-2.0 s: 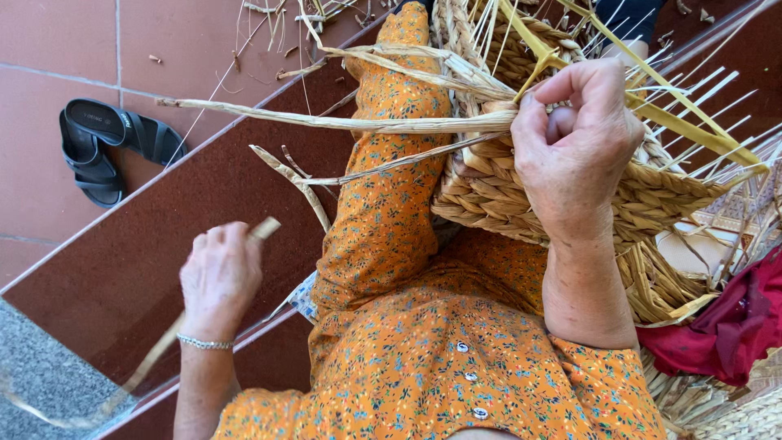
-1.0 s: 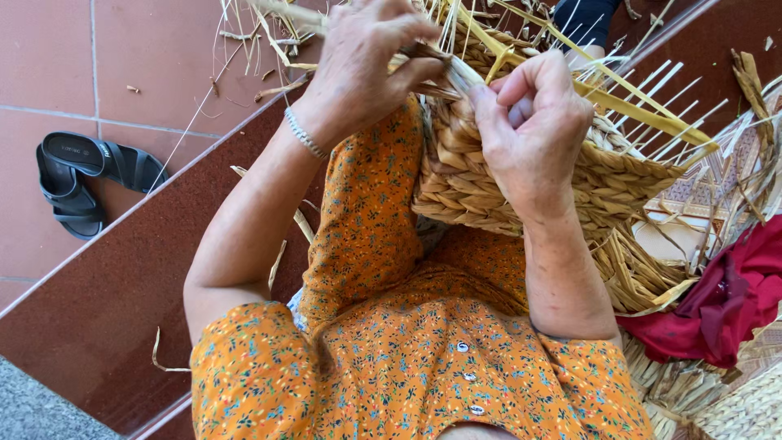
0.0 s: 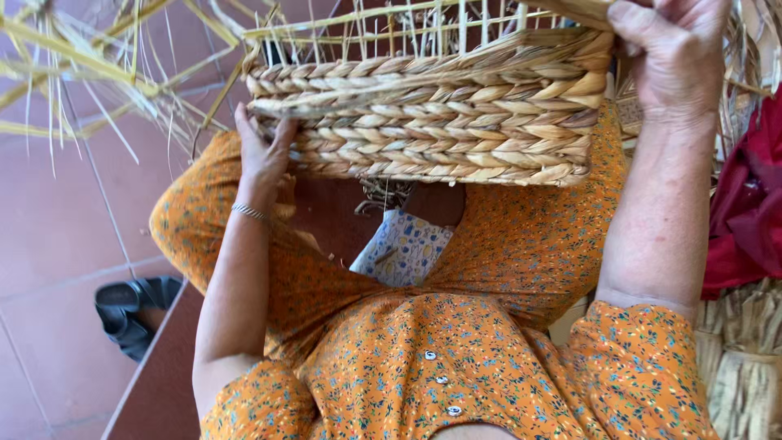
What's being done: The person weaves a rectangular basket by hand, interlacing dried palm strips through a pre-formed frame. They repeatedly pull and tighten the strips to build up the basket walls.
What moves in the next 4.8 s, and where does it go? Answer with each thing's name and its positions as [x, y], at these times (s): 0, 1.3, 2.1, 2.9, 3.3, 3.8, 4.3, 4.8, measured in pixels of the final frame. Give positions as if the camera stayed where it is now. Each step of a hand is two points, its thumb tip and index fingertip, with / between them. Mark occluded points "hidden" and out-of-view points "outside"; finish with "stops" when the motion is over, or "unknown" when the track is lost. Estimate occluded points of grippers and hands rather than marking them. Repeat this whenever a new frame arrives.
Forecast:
rectangular woven basket: [428, 98] [410, 132] stops
left hand: [303, 98]/[233, 67] [268, 188]/[274, 149] [510, 188]/[546, 160] [450, 178]/[469, 154] [485, 132]/[504, 118] [495, 96]/[504, 83] [446, 150]/[437, 93] [369, 146]/[392, 133]
right hand: [616, 11]/[646, 19] [546, 117]/[564, 99] [537, 115]/[553, 111] [534, 96]/[539, 92] [522, 114]/[536, 104] [549, 104]/[549, 98] [519, 132]/[535, 128] [531, 105]/[538, 107]

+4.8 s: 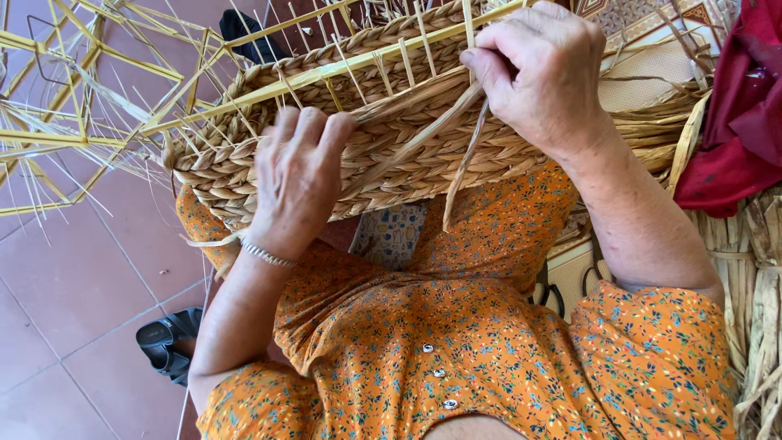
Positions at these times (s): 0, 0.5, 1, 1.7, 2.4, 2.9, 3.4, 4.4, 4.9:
rectangular woven basket: [360, 122] [358, 119] [364, 118] [367, 122] [342, 119] [340, 114] [343, 109] [367, 119] [368, 116]
long dried palm strip: hidden hidden hidden hidden hidden hidden [593, 125] [296, 138] [281, 154]
left hand: [331, 142]/[347, 122] [417, 144]/[406, 133] [425, 82]/[417, 19] [387, 118]/[366, 93] [270, 115]/[272, 113] [263, 115]/[265, 112] [274, 113]/[272, 112] unknown
right hand: [480, 54]/[488, 55] [473, 92]/[461, 77] [473, 69]/[483, 60] [446, 98]/[456, 88] unknown

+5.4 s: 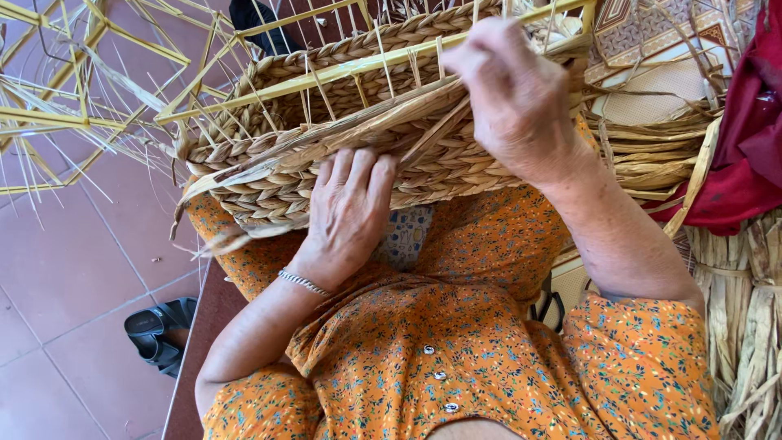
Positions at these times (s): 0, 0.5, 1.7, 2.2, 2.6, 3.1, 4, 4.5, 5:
rectangular woven basket: [379, 116] [382, 111] [390, 114] [389, 116] [389, 114] [389, 110] [397, 106] [399, 107] [404, 103]
long dried palm strip: [305, 144] [310, 151] [384, 180] [358, 166] [300, 116] [296, 93] [262, 149] [284, 147] [272, 152]
left hand: [386, 182]/[392, 150] [403, 124]/[414, 115] [347, 149]/[343, 142] [371, 166]/[378, 133] [407, 173]/[417, 139] [418, 129]/[410, 108] [401, 133]/[389, 93] [425, 184]/[400, 146] [364, 137]/[362, 121]
right hand: [459, 58]/[457, 49] [455, 87]/[466, 78] [457, 69]/[472, 71] [458, 95]/[441, 80] [454, 94]/[457, 86] [451, 96]/[455, 83] [442, 97]/[440, 91] [425, 87]/[420, 75] [425, 107]/[425, 94]

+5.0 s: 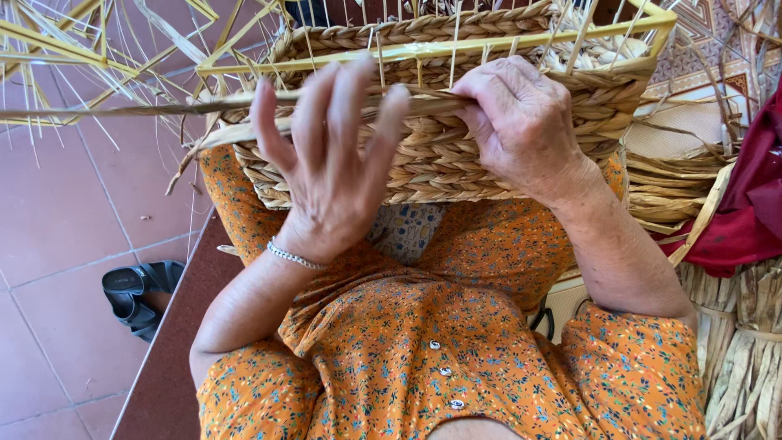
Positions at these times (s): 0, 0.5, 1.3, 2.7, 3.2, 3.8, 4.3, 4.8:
long dried palm strip: [293, 125] [305, 139] hidden hidden hidden hidden hidden hidden
left hand: [393, 125]/[397, 108] [453, 74]/[453, 50] [396, 142]/[393, 119] [414, 91]/[415, 72] [430, 83]/[433, 70] [428, 92]/[421, 81] [385, 103]/[369, 85] [393, 105]/[383, 96]
right hand: [454, 106]/[458, 92] [476, 91]/[480, 81] [462, 79]/[471, 86] [447, 98]/[455, 59] [448, 118]/[441, 93] [467, 75]/[466, 71] [475, 91]/[487, 87] [491, 92]/[505, 84]

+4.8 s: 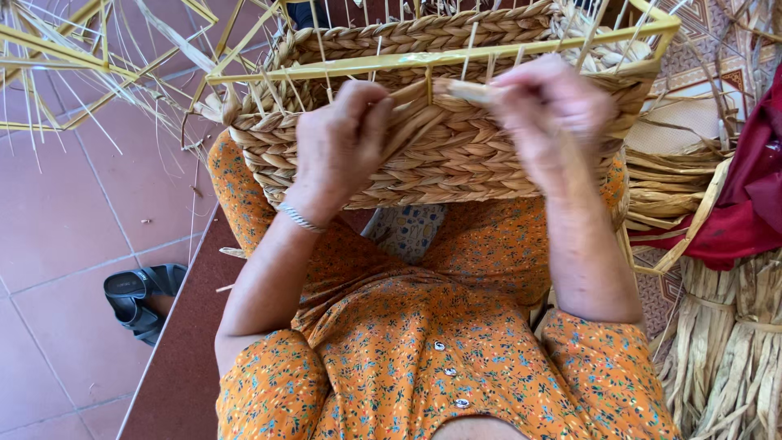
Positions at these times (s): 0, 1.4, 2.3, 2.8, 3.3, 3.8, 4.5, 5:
rectangular woven basket: [434, 98] [424, 107] [436, 109] [436, 109] [457, 105] [440, 101] [440, 98] [447, 99]
long dried palm strip: hidden [582, 184] [597, 113] [331, 240] [280, 236] [439, 232] [362, 149] [342, 206]
left hand: [395, 105]/[384, 97] [132, 139]/[149, 142] [104, 186]/[113, 167] [239, 204]/[263, 192] [82, 164]/[42, 144] [441, 117]/[441, 97] [408, 108]/[411, 95] [416, 106]/[407, 93]
right hand: [491, 92]/[506, 83] [595, 133]/[593, 151] [566, 194]/[557, 182] [372, 259]/[368, 232] [441, 119]/[430, 111] [458, 141]/[458, 134] [445, 127]/[439, 97] [445, 98]/[442, 86]

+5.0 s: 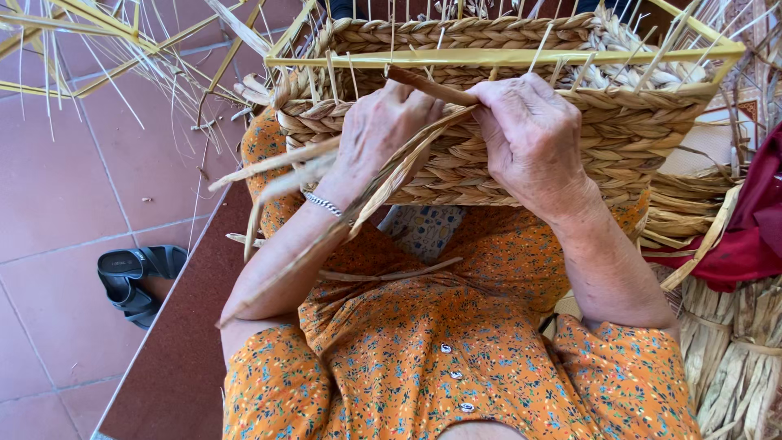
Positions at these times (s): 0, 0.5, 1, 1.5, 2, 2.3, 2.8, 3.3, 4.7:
long dried palm strip: [360, 202] [371, 200] [364, 225] [367, 193] [261, 222] [263, 236] hidden hidden hidden
left hand: [439, 107]/[431, 93] [445, 91]/[433, 94] [438, 110]/[417, 116] [451, 167]/[462, 139] [382, 113]/[401, 70] [399, 159]/[405, 131] [279, 110]/[256, 100] [388, 186]/[393, 154] [433, 159]/[436, 137]
right hand: [474, 103]/[474, 90] [472, 102]/[483, 95] [469, 101]/[482, 96] [459, 101]/[459, 89] [445, 102]/[461, 102] [471, 100]/[487, 114] [462, 89]/[486, 71] [478, 114]/[461, 106] [454, 99]/[450, 86]

